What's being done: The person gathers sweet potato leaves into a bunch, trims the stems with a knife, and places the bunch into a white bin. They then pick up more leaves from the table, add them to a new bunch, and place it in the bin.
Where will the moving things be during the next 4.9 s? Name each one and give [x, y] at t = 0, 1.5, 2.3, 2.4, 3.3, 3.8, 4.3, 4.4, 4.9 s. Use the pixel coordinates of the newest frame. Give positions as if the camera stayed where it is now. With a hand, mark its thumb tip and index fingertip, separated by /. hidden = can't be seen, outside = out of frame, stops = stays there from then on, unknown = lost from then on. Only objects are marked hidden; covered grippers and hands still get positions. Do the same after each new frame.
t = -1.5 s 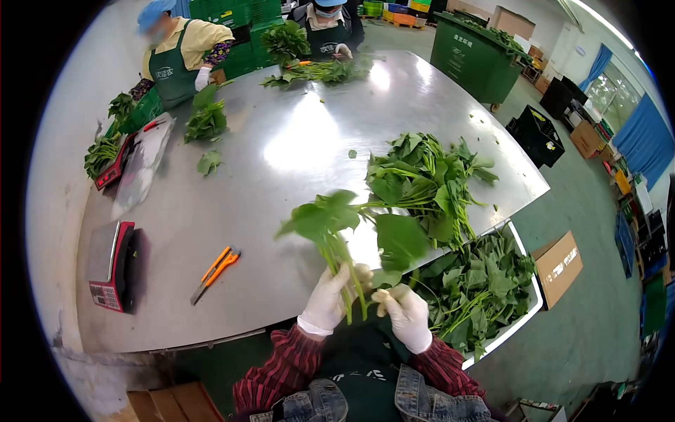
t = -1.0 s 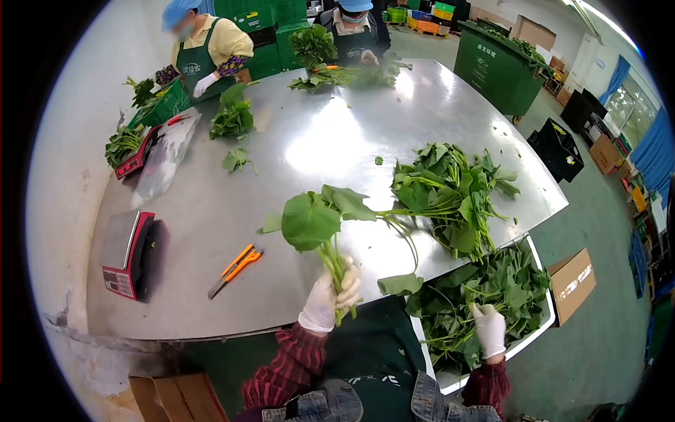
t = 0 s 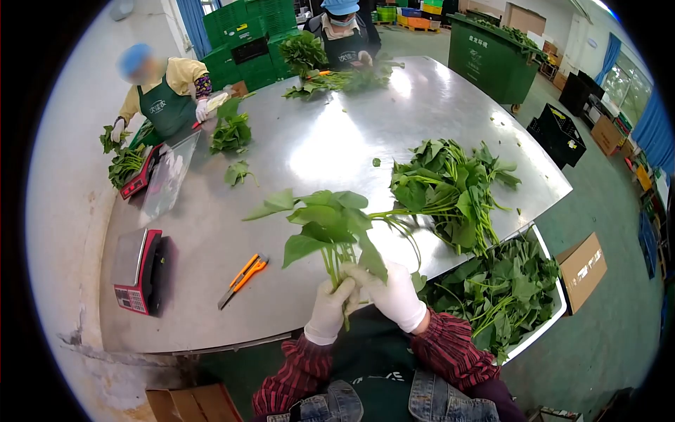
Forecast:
bunch of sweet potato leaves: [329, 234] [397, 189] [317, 241] [314, 235] [328, 233] [320, 242] [299, 242] [305, 241] [315, 245]
left hand: [352, 278]/[358, 286] [383, 217]/[384, 207] [344, 284]/[351, 262] [357, 275]/[358, 263] [367, 272]/[373, 270] [354, 266]/[357, 265] [335, 268]/[338, 267] [340, 268]/[342, 267] [345, 271]/[347, 269]
right hand: [353, 271]/[362, 272] [497, 308]/[510, 306] [367, 269]/[371, 256] [367, 265]/[369, 260] [418, 269]/[408, 266] [486, 306]/[495, 311] [501, 237]/[503, 233] [514, 267]/[516, 258] [523, 277]/[529, 285]

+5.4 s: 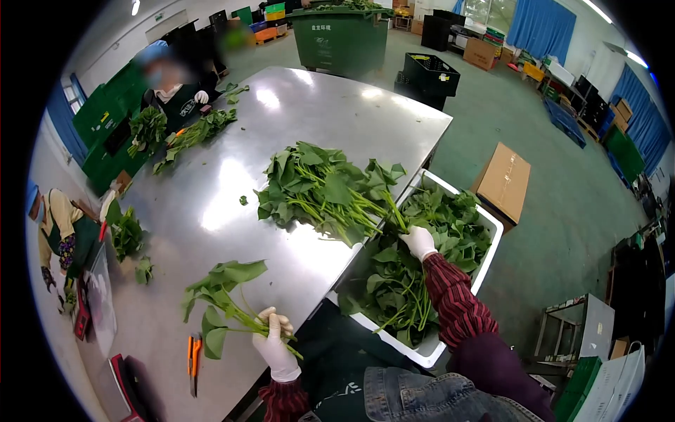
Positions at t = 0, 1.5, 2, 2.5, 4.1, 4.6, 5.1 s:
bunch of sweet potato leaves: [227, 303] [210, 273] [256, 267] [267, 269] [365, 258] [312, 264] [275, 277]
left hand: [272, 314]/[273, 311] [255, 276]/[258, 272] [291, 294]/[293, 284] [306, 298]/[309, 294] [377, 309]/[372, 300] [351, 303]/[360, 293] [292, 304]/[311, 304]
right hand: [398, 234]/[411, 233] [428, 268]/[435, 281] [325, 318]/[329, 302] [392, 254]/[388, 267] [439, 227]/[432, 238] [362, 310]/[376, 315] [329, 343]/[342, 337]

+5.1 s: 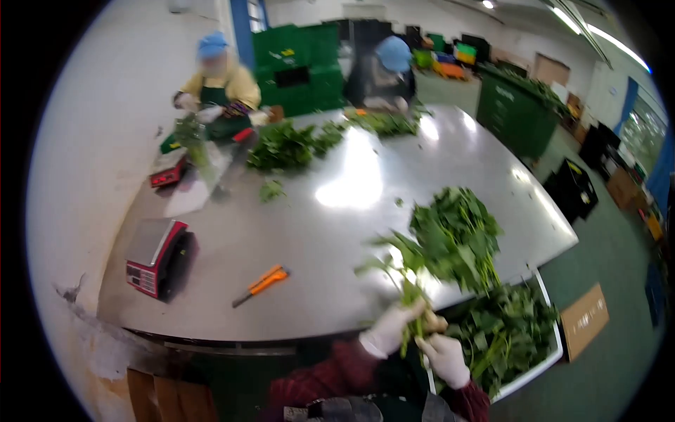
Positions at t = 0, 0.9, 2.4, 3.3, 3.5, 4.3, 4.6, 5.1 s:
bunch of sweet potato leaves: [417, 272] [407, 263] [361, 238] [378, 256] [349, 244] [335, 251] [336, 255] [313, 248]
pile of sweet potato leaves: [459, 234] [459, 234] [459, 234] [459, 234] [459, 234] [462, 222] [462, 220] [458, 182]
left hand: [419, 299]/[430, 308] [413, 302]/[422, 292] [388, 293]/[388, 283] [393, 301]/[394, 290] [365, 278]/[367, 278] [356, 285]/[357, 282] [355, 288]/[356, 283] [336, 279]/[336, 276]
right hand: [414, 345]/[423, 349] [412, 337]/[414, 344] [446, 379]/[454, 381] [452, 262]/[455, 260] [460, 282]/[467, 287] [461, 254]/[479, 257] [461, 250]/[479, 245] [485, 205]/[486, 215]

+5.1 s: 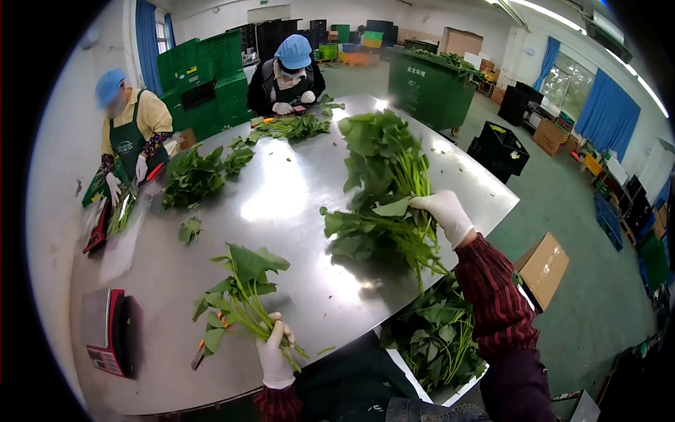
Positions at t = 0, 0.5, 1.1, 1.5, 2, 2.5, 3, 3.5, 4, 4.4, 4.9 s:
bunch of sweet potato leaves: [245, 295] [255, 296] [237, 298] [220, 312] [206, 291] [243, 312] [289, 287] [297, 295] [299, 291] [302, 298] [231, 317]
pile of sweet potato leaves: [385, 190] [395, 227] [389, 244] stops
handful of sweet potato stems: hidden hidden [370, 158] [317, 261] [313, 262] [313, 262] hidden hidden hidden hidden [316, 263]
long sweet potato sprig: hidden hidden hidden hidden hidden [389, 199] [314, 270] hidden hidden hidden hidden
left hand: [279, 322]/[278, 317] [290, 323]/[289, 317] [274, 319]/[273, 314] [256, 324]/[254, 320] [224, 303]/[231, 296] [284, 317]/[282, 314] [326, 326]/[316, 315] [348, 338]/[337, 322] [340, 332]/[332, 318] [342, 334]/[336, 323] [263, 324]/[265, 323]
right hand: [419, 201]/[422, 211] [404, 257]/[430, 256] [410, 206]/[413, 208] [365, 296]/[376, 299] [356, 270]/[364, 274] [406, 283]/[405, 283] [350, 359]/[353, 351] [349, 349]/[358, 350] [385, 332]/[392, 342] [385, 332]/[382, 339] [356, 313]/[365, 314]

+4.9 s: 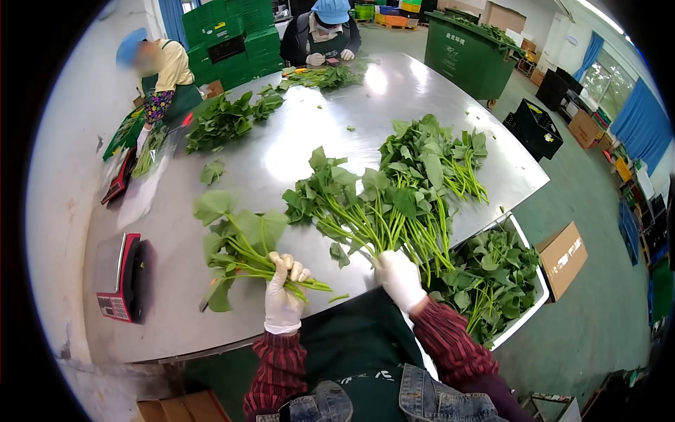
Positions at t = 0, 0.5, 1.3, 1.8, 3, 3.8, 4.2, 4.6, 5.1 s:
bunch of sweet potato leaves: [245, 251] [235, 264] [248, 262] [256, 260] [275, 212] [275, 219] [284, 221] [281, 220] [293, 219]
handful of sweet potato stems: [340, 206] [342, 180] [349, 198] [349, 198] hidden hidden hidden hidden hidden
left hand: [277, 261]/[279, 261] [262, 256]/[267, 255] unknown
right hand: [376, 263]/[384, 265] [368, 240]/[369, 252] [398, 267]/[398, 276] [425, 271]/[426, 282] [350, 262]/[342, 281] [437, 249]/[433, 244] [319, 268]/[332, 256] [356, 252]/[365, 255] [341, 239]/[345, 246]

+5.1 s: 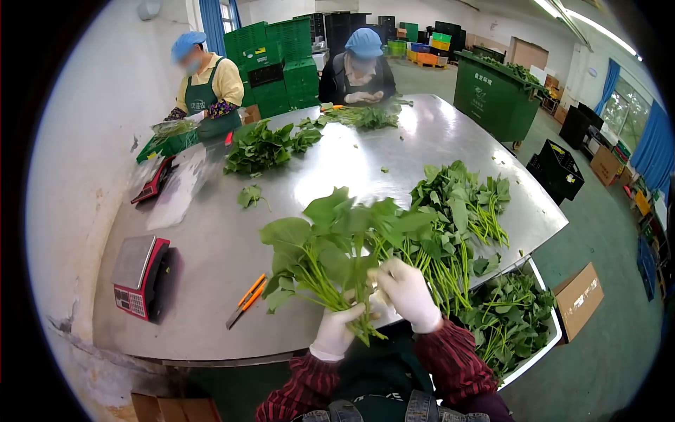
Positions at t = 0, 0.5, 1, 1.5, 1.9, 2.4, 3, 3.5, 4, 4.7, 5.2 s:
bunch of sweet potato leaves: [332, 251] [342, 251] [344, 253] [336, 257] [311, 252] [305, 265] [314, 266] [255, 266] [240, 288] [238, 287] [240, 277]
small sweet potato sprig: hidden hidden hidden hidden hidden hidden hidden [375, 245] [365, 220] [337, 254] [327, 261]
left hand: [363, 306]/[364, 290] [365, 307]/[368, 294] [366, 311]/[369, 304] [361, 307]/[362, 303] [352, 299]/[353, 283] [354, 306]/[354, 294] [359, 313]/[355, 300] [295, 290]/[293, 279] [269, 286]/[272, 287] [279, 291]/[278, 288] [283, 291]/[281, 287]
right hand: [374, 273]/[377, 279] [439, 288]/[437, 284] [385, 256]/[386, 255] [412, 251]/[416, 247] [495, 315]/[503, 324] [376, 312]/[378, 309] [354, 302]/[357, 299] [403, 292]/[417, 300] [399, 265]/[404, 274] [365, 324]/[365, 322] outside

